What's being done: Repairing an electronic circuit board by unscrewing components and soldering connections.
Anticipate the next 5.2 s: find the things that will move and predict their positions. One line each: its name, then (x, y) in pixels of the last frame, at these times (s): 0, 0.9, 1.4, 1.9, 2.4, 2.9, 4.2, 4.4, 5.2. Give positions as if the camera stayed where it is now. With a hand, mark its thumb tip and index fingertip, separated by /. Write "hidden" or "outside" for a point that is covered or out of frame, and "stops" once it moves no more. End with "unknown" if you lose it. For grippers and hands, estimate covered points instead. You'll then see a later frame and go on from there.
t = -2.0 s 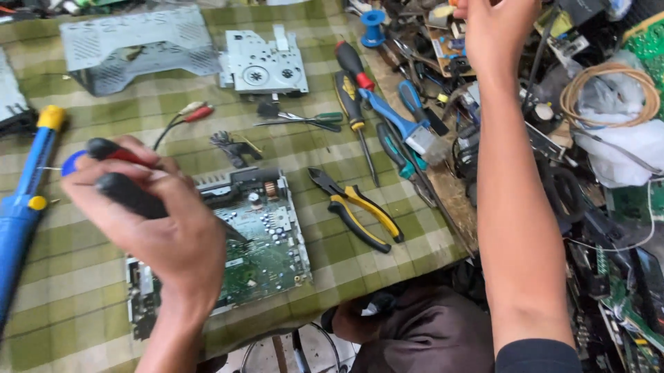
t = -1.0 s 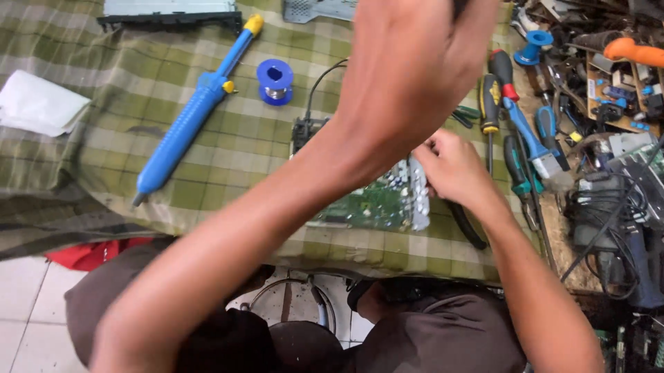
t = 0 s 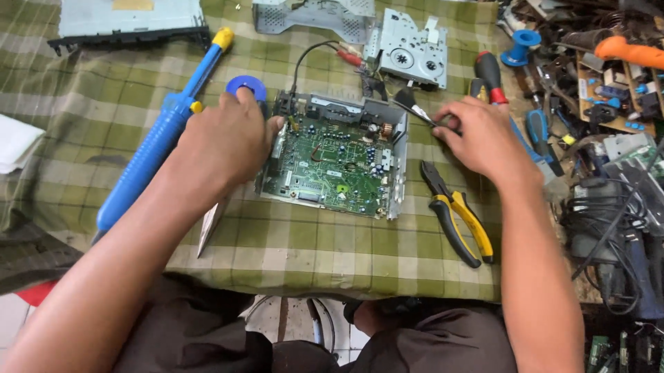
red and black long-nose pliers: (215, 210) (225, 169) stops
small green-handled screwdriver: (440, 124) (407, 136) (388, 148) (387, 155) stops
left hand: (280, 114)/(245, 113) (353, 161)/(346, 78) (348, 156)/(344, 71) (347, 154)/(342, 69) (347, 154)/(343, 71) (350, 148)/(342, 71) (353, 154)/(342, 72) stops
right hand: (438, 135)/(438, 118) (389, 131)/(399, 123) (374, 118)/(385, 129) (377, 123)/(387, 135) (375, 124)/(388, 133) (376, 123)/(387, 133) (377, 123)/(391, 138) (379, 124)/(392, 138) (378, 128)/(395, 143)

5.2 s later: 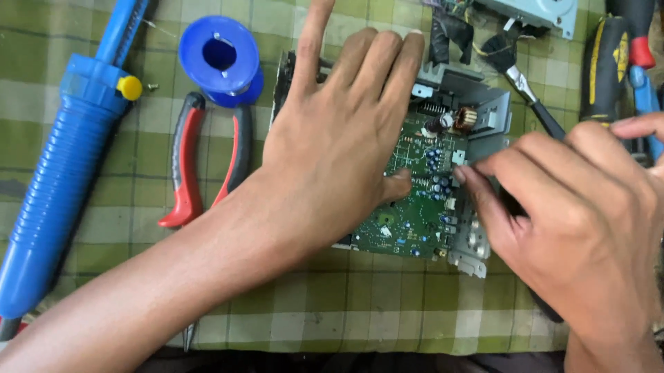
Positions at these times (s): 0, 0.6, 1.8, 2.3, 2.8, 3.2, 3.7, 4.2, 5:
small green-handled screwdriver: (456, 173) (459, 176) (460, 180) (466, 177) (461, 184) (464, 181) (465, 193) stops
right hand: (464, 152)/(498, 188) (471, 158)/(499, 180) (471, 159)/(499, 191) (476, 164)/(501, 184) (470, 160)/(502, 192) (480, 160)/(509, 197) (477, 164)/(510, 213) (469, 164)/(504, 209) (477, 164)/(508, 216)

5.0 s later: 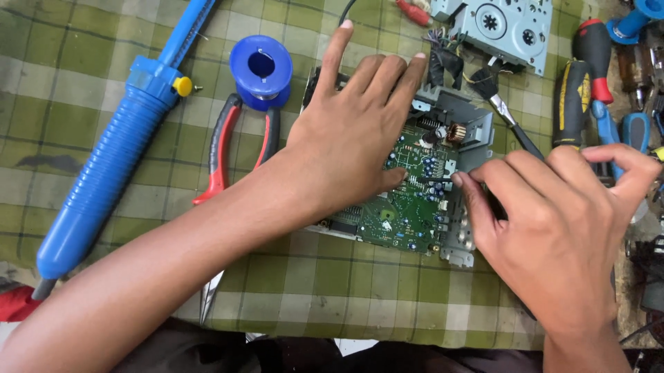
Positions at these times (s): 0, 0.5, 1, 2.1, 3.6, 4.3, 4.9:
small green-handled screwdriver: (455, 179) (456, 180) (457, 178) (458, 190) (458, 184) (471, 193) (465, 186)
right hand: (467, 158)/(491, 198) (466, 159)/(493, 199) (473, 161)/(490, 200) (479, 169)/(497, 218) (470, 166)/(485, 197) (476, 180)/(499, 204) (472, 176)/(494, 200)

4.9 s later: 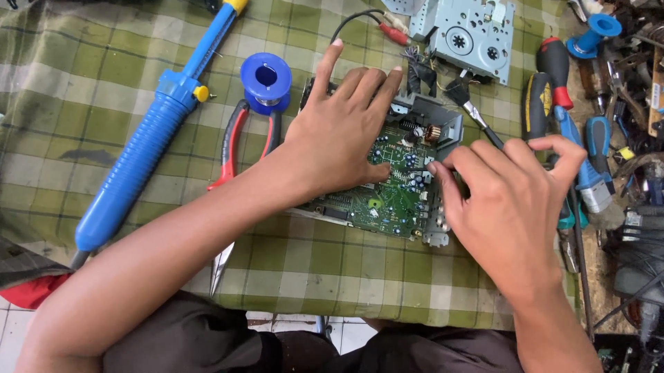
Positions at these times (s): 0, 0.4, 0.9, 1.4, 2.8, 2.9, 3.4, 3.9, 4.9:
small green-handled screwdriver: (430, 168) (427, 167) (426, 167) (424, 158) (409, 159) (412, 159) (408, 161) (414, 162) (410, 167)
left hand: (391, 176)/(396, 67) (392, 175)/(397, 67) (392, 177)/(395, 68) (387, 150)/(393, 69) (375, 141)/(388, 68) (372, 136)/(388, 68) (373, 134)/(388, 68) (373, 138)/(387, 68) (380, 148)/(386, 69)
right hand: (434, 160)/(452, 178) (432, 160)/(449, 175) (430, 158)/(449, 176) (424, 151)/(441, 165) (406, 150)/(427, 162) (406, 151)/(427, 163) (403, 148)/(426, 166) (411, 151)/(432, 165) (409, 153)/(428, 169)

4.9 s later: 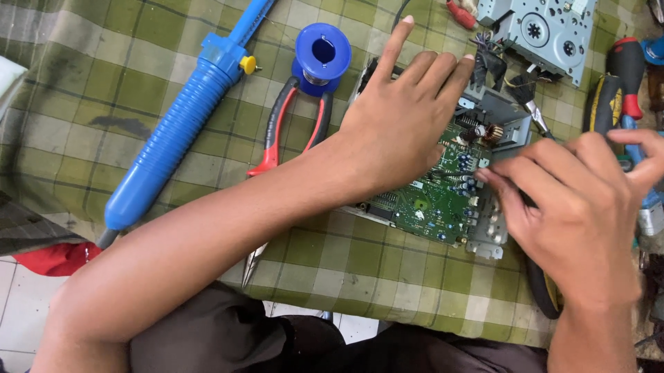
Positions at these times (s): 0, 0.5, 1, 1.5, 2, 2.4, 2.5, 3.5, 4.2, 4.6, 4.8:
small green-handled screwdriver: (479, 172) (478, 174) (476, 175) (485, 179) (478, 177) (494, 173) (499, 168) (580, 142) (542, 168) stops
left hand: (439, 146)/(467, 56) (441, 157)/(468, 56) (441, 166)/(470, 58) (440, 164)/(469, 57) (441, 163)/(470, 56) (445, 167)/(474, 57) (447, 168)/(474, 56) (453, 180)/(485, 54) (456, 196)/(480, 83) (394, 90)/(339, 53) (388, 81)/(347, 45)
right hand: (480, 156)/(503, 177) (480, 157)/(503, 179) (481, 156)/(499, 179) (490, 160)/(511, 182) (485, 158)/(509, 182) (501, 154)/(524, 168) (508, 152)/(529, 171) (609, 147)/(614, 141) (550, 192)/(551, 201) (556, 203)/(558, 207) (556, 207)/(558, 210)

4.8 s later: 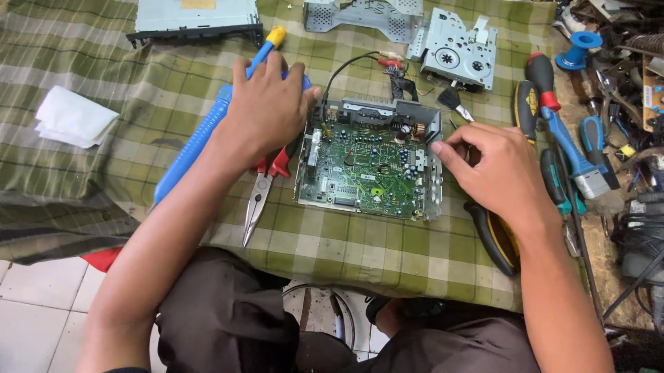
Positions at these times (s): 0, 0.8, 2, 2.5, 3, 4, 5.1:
small green-handled screwdriver: (467, 146) (480, 166) stops
orange-handled soldering iron: outside outside outside (555, 102) (374, 178) (360, 169) (371, 188)
left hand: (318, 85)/(298, 73) (295, 107)/(297, 59) (373, 169)/(368, 163) (366, 167)/(370, 152) (362, 152)/(359, 154) (355, 147)/(355, 155) (361, 151)/(351, 156)
right hand: (435, 145)/(449, 154) (486, 117)/(490, 123) outside unknown

